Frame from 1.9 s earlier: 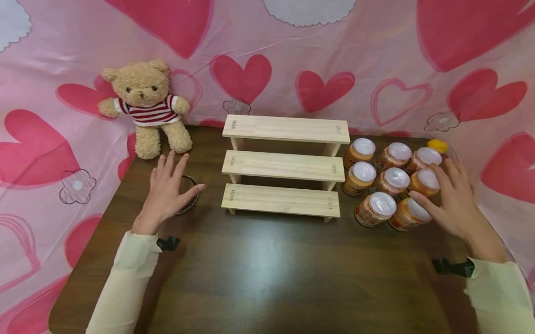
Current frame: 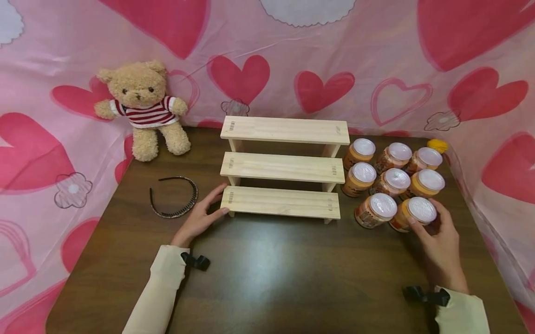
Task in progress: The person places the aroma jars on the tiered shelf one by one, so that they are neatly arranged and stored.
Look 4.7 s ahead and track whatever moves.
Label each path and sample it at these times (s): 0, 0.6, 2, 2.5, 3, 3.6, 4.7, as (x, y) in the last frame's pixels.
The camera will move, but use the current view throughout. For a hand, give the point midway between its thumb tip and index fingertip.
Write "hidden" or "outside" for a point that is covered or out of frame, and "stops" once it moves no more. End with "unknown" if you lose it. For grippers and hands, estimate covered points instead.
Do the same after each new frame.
orange aroma jar with white lid: (414, 214) (413, 215) (430, 179) (399, 152) (363, 131) (328, 120) (274, 114)
right hand: (423, 211) (422, 211) (445, 169) (411, 139) (369, 116) (328, 105) (272, 95)

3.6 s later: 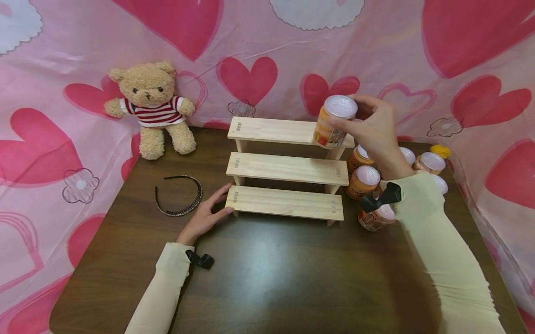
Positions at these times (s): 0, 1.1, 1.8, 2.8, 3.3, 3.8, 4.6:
orange aroma jar with white lid: (334, 122) (281, 115) (268, 113) stops
right hand: (335, 107) (280, 97) (266, 95) (297, 92) (327, 111) (358, 136) (397, 181)

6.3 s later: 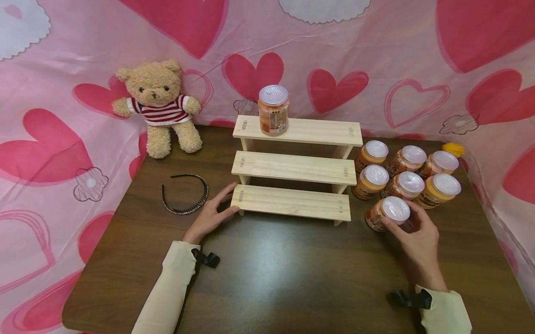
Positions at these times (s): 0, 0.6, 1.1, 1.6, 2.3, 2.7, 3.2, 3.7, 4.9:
patterned orange aroma jar with white lid: (387, 214) (388, 215) (394, 214) (396, 205) (386, 175) (378, 159) (362, 138) (340, 120) (310, 110)
right hand: (396, 211) (396, 212) (405, 211) (409, 199) (400, 166) (390, 148) (370, 124) (345, 103) (310, 93)

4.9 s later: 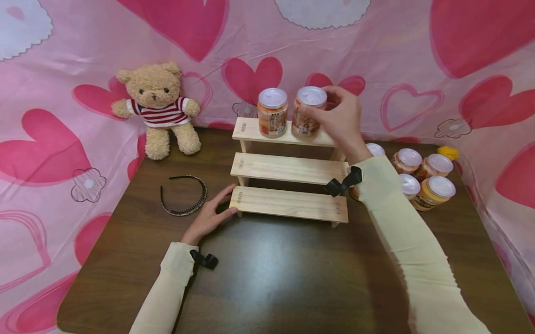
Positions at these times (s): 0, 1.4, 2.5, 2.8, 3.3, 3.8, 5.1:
right hand: (309, 96) (333, 89) (430, 125) (450, 138) (458, 160) (452, 177) (442, 186)

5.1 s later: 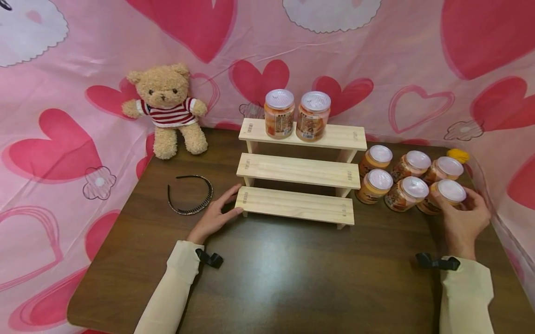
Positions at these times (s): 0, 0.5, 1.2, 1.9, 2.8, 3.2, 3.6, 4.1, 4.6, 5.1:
yellow-orange aroma jar with dark lettering: (443, 197) (451, 194) (470, 179) (456, 152) (397, 122) (373, 117) (358, 117) (349, 118) stops
right hand: (451, 189) (464, 187) (487, 170) (470, 139) (404, 107) (377, 100) (361, 101) (351, 103) (353, 103) (374, 99)

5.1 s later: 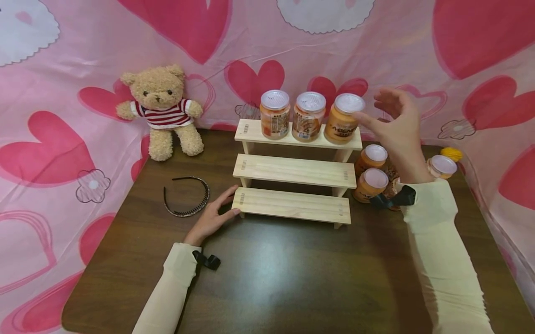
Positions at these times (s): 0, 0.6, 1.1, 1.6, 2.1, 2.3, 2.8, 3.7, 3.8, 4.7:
patterned orange aroma jar with white lid: (393, 196) (393, 196) (393, 196) (393, 196) (404, 194) (404, 193) (404, 193) (416, 190) (419, 189) (428, 165)
right hand: (369, 99) (413, 117) (438, 146) (427, 175) (415, 187) (411, 188) (409, 186) (424, 182) (428, 180) (435, 155)

